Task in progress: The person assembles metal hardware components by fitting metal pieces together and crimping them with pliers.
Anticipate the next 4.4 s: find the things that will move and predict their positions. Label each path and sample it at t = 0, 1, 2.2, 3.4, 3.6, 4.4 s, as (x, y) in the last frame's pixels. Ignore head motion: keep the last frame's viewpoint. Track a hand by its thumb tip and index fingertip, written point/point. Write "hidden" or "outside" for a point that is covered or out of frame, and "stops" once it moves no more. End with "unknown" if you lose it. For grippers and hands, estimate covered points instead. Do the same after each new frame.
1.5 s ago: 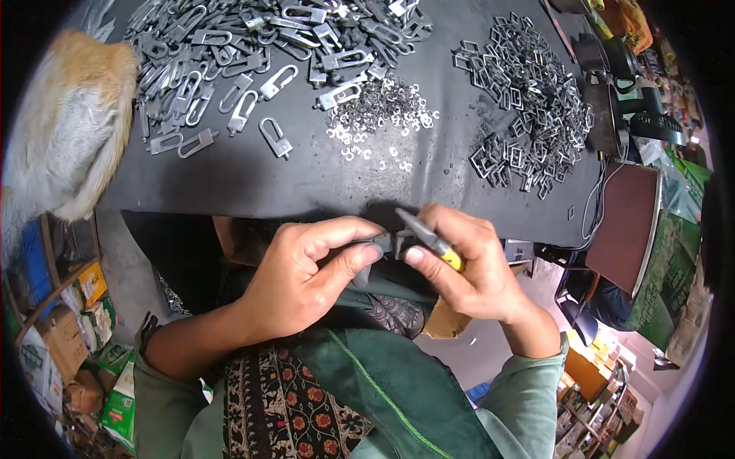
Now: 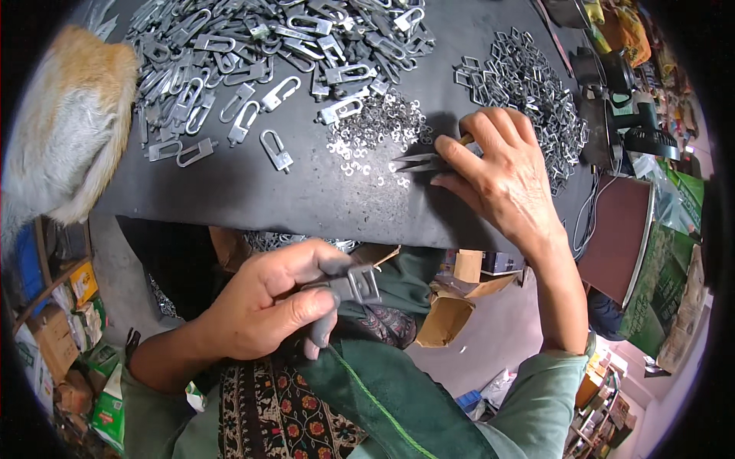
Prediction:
yellow-handled pliers: (434, 161) (413, 241) (408, 263) (478, 151) (474, 157) (451, 272)
slotted metal hook piece: (331, 288) (342, 249) hidden hidden hidden hidden
rectangular metal ring: (364, 285) (369, 252) hidden hidden hidden hidden
slotted metal hook piece: hidden hidden hidden (349, 278) (350, 253) (385, 275)
small metal C-clip: (394, 168) (364, 252) hidden hidden hidden hidden
left hand: (332, 297)/(356, 276) (358, 261)/(365, 248) (228, 123)/(225, 86) (338, 278)/(351, 258) (355, 259)/(363, 252) (386, 274)/(393, 276)
right hand: (446, 175)/(456, 151) (417, 260)/(431, 218) (425, 274)/(433, 252) (482, 169)/(498, 169) (485, 179)/(494, 168) (418, 265)/(431, 264)

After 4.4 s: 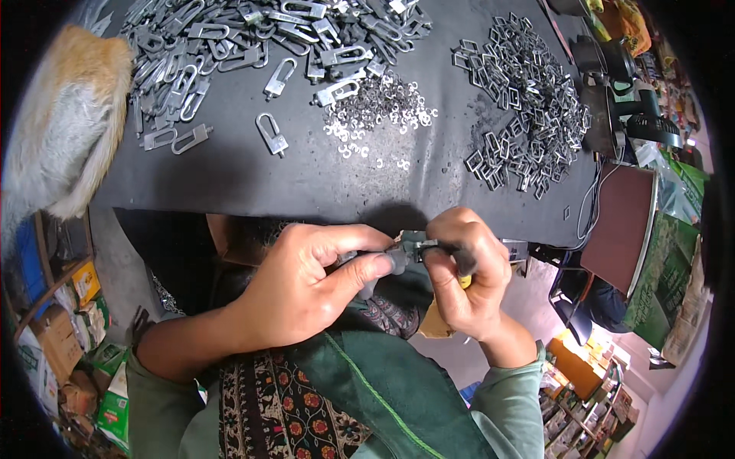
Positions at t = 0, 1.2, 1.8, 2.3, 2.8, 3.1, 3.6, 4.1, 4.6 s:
yellow-handled pliers: (455, 256) (427, 171) (423, 233) (454, 236) (478, 160) (475, 215) (414, 266) (407, 258) (448, 183)
slotted metal hook piece: (387, 259) (328, 245) (347, 240) (293, 260) hidden hidden hidden hidden hidden
rectangular metal ring: (413, 246) (354, 242) (372, 240) hidden hidden hidden hidden hidden hidden
slotted metal hook piece: hidden hidden hidden hidden (336, 268) (381, 242) (369, 258) (367, 275) (336, 276)
rectangular metal ring: (474, 162) (474, 162) (474, 162) (474, 162) (450, 196) (432, 220) (402, 250) (386, 270) (360, 281)
small metal C-clip: (380, 163) (383, 163) (369, 238) hidden hidden hidden hidden hidden hidden
left hand: (387, 259)/(395, 261) (334, 252)/(342, 238) (355, 248)/(363, 236) (303, 272)/(310, 237) (336, 274)/(347, 270) (377, 249)/(388, 241) (369, 268)/(369, 259) (353, 275)/(365, 259) (346, 293)/(352, 275)
right hand: (421, 249)/(434, 248) (435, 191)/(452, 165) (432, 253)/(450, 211) (472, 252)/(479, 227) (480, 175)/(499, 179) (447, 228)/(456, 229) (413, 270)/(420, 257) (389, 281)/(393, 271) (451, 204)/(468, 175)

